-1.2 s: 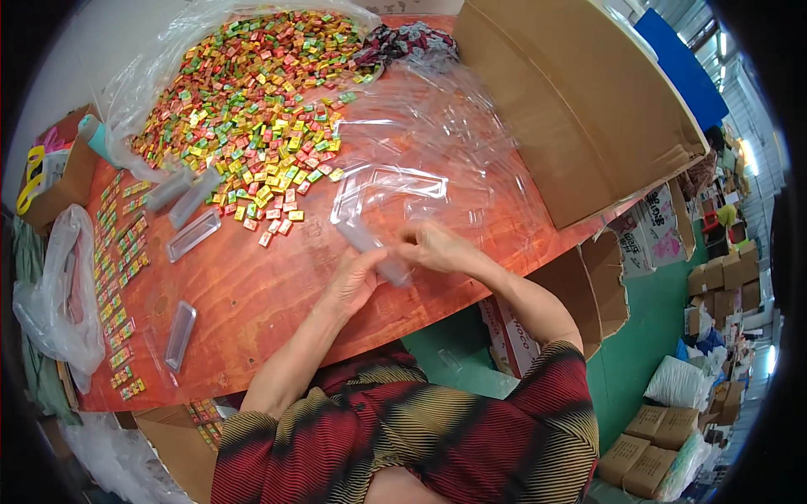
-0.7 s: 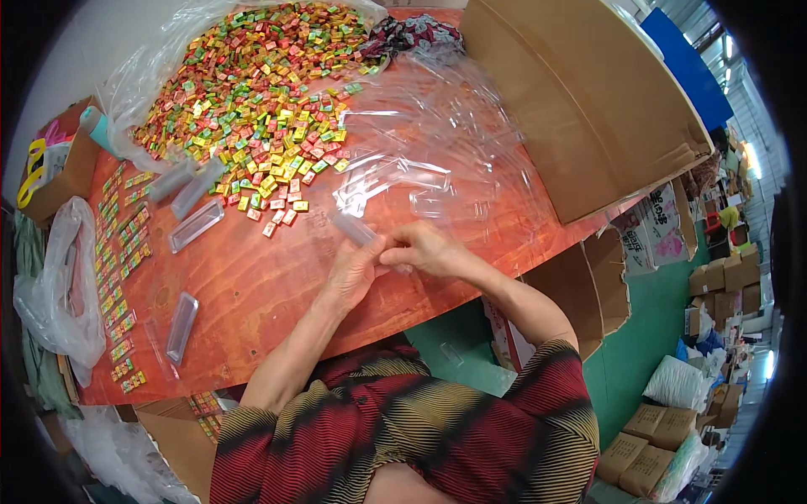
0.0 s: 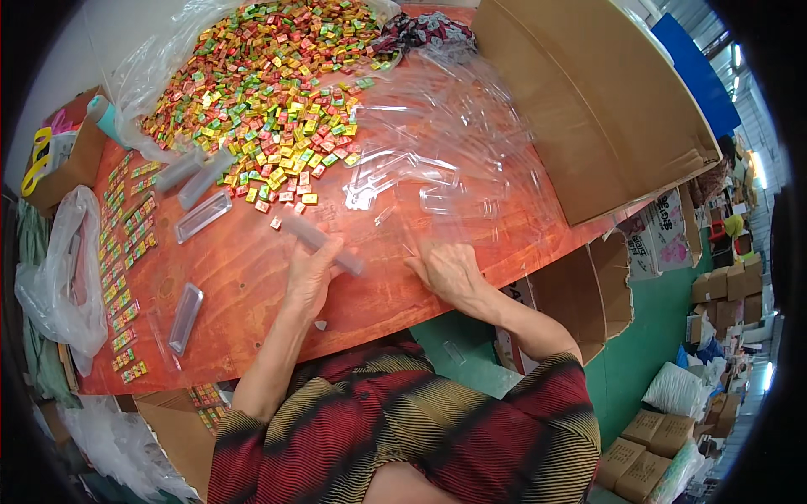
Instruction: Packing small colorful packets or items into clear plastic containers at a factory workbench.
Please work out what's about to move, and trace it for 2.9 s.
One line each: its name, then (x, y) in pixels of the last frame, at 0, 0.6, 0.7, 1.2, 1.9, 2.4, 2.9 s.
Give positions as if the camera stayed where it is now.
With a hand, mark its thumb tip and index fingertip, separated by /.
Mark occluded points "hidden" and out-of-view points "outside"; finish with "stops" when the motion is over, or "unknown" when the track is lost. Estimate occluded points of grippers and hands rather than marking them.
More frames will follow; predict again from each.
stack of clear plastic trays: (322, 244) (376, 232) (374, 228) (401, 241) (406, 245) (398, 241) (399, 241)
left hand: (345, 242)/(334, 228) (392, 226)/(392, 212) (390, 220)/(390, 209) (411, 237)/(412, 223) (422, 243)/(421, 233) (412, 241)/(414, 231) (411, 235)/(415, 229)
right hand: (417, 259)/(429, 256) (405, 233)/(413, 234) (431, 194)/(435, 189) (419, 253)/(423, 264) (426, 265)/(429, 256) (474, 193)/(479, 187) (412, 255)/(411, 263)

